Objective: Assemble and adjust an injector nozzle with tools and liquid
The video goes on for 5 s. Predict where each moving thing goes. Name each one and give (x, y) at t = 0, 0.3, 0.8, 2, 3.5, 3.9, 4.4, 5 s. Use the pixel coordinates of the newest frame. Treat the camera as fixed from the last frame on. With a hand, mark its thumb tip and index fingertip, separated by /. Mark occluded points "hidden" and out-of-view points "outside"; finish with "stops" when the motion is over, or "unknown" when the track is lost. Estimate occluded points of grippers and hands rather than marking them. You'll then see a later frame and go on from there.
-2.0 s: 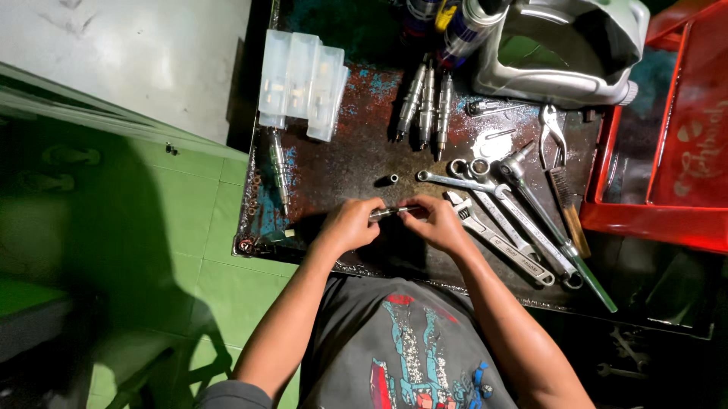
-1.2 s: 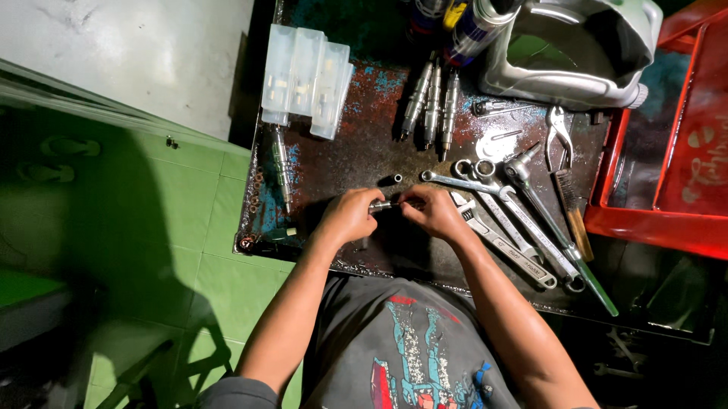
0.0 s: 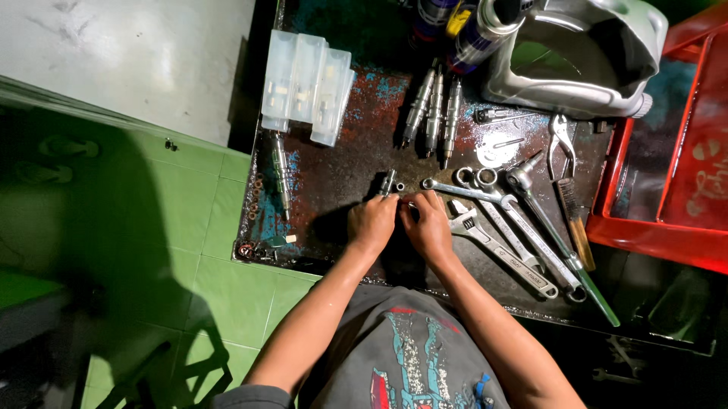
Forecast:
steel fuel injector body: (386, 189) (384, 186) (384, 186) (382, 185) (397, 216) stops
small steel injector nozzle tip: (411, 206) (411, 204) hidden hidden (428, 190) stops
small steel injector spacer disc: hidden hidden hidden hidden (628, 260) (637, 268) (613, 261) hidden
left hand: (396, 200)/(397, 201) (393, 201)/(395, 200) (389, 205)/(394, 197) (385, 215)/(385, 188) (651, 317)/(646, 295) (655, 317)/(651, 297) (653, 315)/(646, 296) (651, 314)/(644, 293)
right hand: (404, 209)/(406, 202) (408, 207)/(410, 200) (423, 214)/(426, 203) (403, 207)/(409, 205) (629, 264)/(624, 255) (641, 272)/(637, 263) (619, 271)/(611, 266) (639, 254)/(626, 246)

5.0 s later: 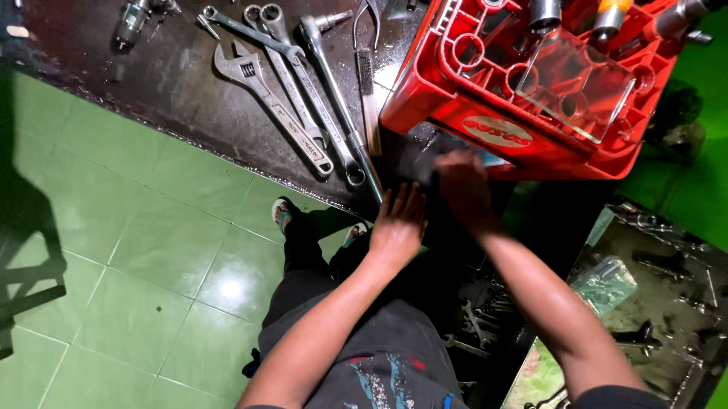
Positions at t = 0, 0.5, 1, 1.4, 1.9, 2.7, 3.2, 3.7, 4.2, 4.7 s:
small steel injector spacer disc: hidden hidden (419, 179) (427, 175) (438, 171) (435, 170) hidden hidden hidden hidden
right hand: (449, 178)/(440, 170) (424, 178)/(426, 174) (427, 177)/(425, 176) (452, 181)/(447, 179) (439, 175)/(444, 177) (434, 175)/(435, 171) (426, 192)/(421, 183) (440, 162)/(442, 167) (433, 160)/(433, 158) (444, 174)/(438, 168)

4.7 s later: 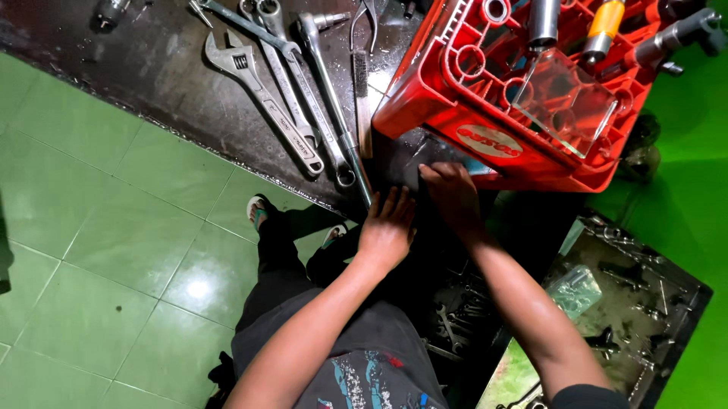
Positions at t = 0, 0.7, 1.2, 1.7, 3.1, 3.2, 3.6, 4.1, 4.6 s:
right hand: (432, 179)/(426, 173) (420, 168)/(422, 163) (418, 170)/(423, 168) (424, 168)/(421, 164) (417, 177)/(421, 173) (417, 175)/(421, 172) (426, 174)/(422, 170) (421, 175)/(421, 171) (414, 183)/(416, 174)

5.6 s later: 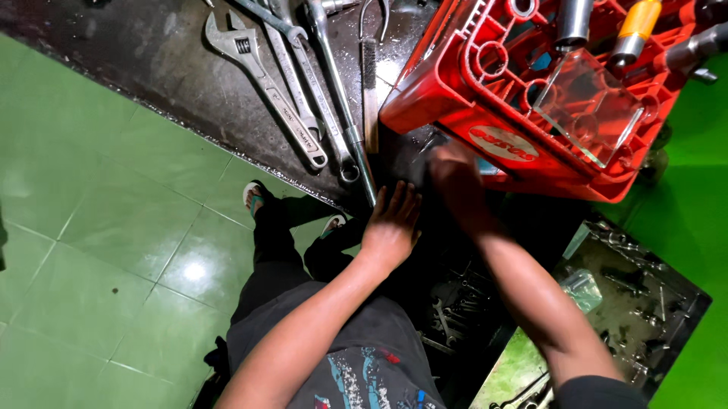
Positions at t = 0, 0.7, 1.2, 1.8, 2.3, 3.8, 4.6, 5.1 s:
right hand: (429, 161)/(435, 162) (429, 158)/(437, 161) (437, 170)/(445, 166) (447, 179)/(448, 180) (437, 172)/(442, 174) (435, 174)/(437, 164) (431, 174)/(431, 172) (424, 174)/(426, 167)

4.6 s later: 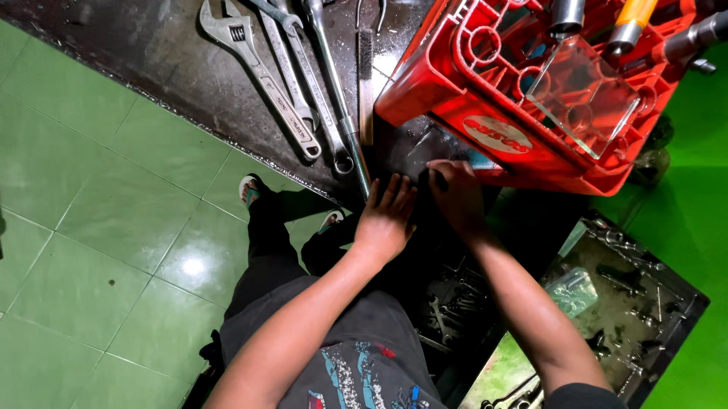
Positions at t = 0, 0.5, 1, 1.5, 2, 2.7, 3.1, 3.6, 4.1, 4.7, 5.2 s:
right hand: (427, 170)/(428, 168) (421, 170)/(422, 163) (413, 181)/(416, 175) (428, 165)/(428, 160) (425, 165)/(427, 168) (424, 158)/(428, 152) (435, 146)/(443, 136) (433, 167)/(431, 157) (427, 169)/(423, 162) (433, 168)/(430, 161) (426, 168)/(427, 163)

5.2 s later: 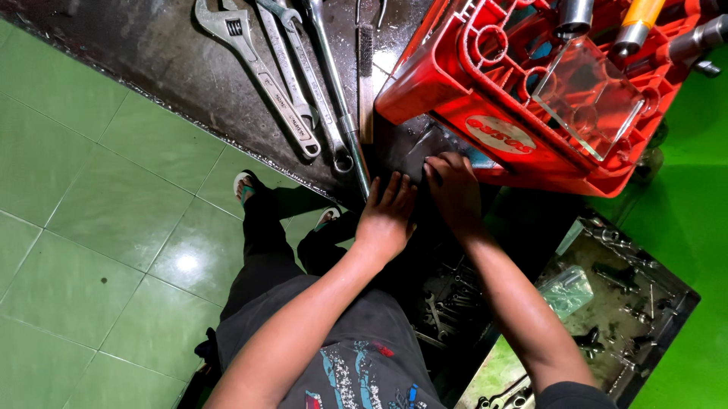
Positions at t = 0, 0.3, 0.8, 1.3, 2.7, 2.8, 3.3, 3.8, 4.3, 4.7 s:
left hand: (415, 227)/(414, 188) (414, 227)/(415, 189) (415, 225)/(415, 187) (414, 227)/(414, 187) (415, 227)/(413, 190) (414, 228)/(413, 189) (419, 234)/(412, 195) outside outside outside
right hand: (426, 166)/(426, 160) (426, 165)/(424, 163) (434, 160)/(435, 161) (454, 157)/(445, 146) (426, 163)/(428, 167) (420, 162)/(423, 163) (440, 153)/(441, 151) outside outside outside

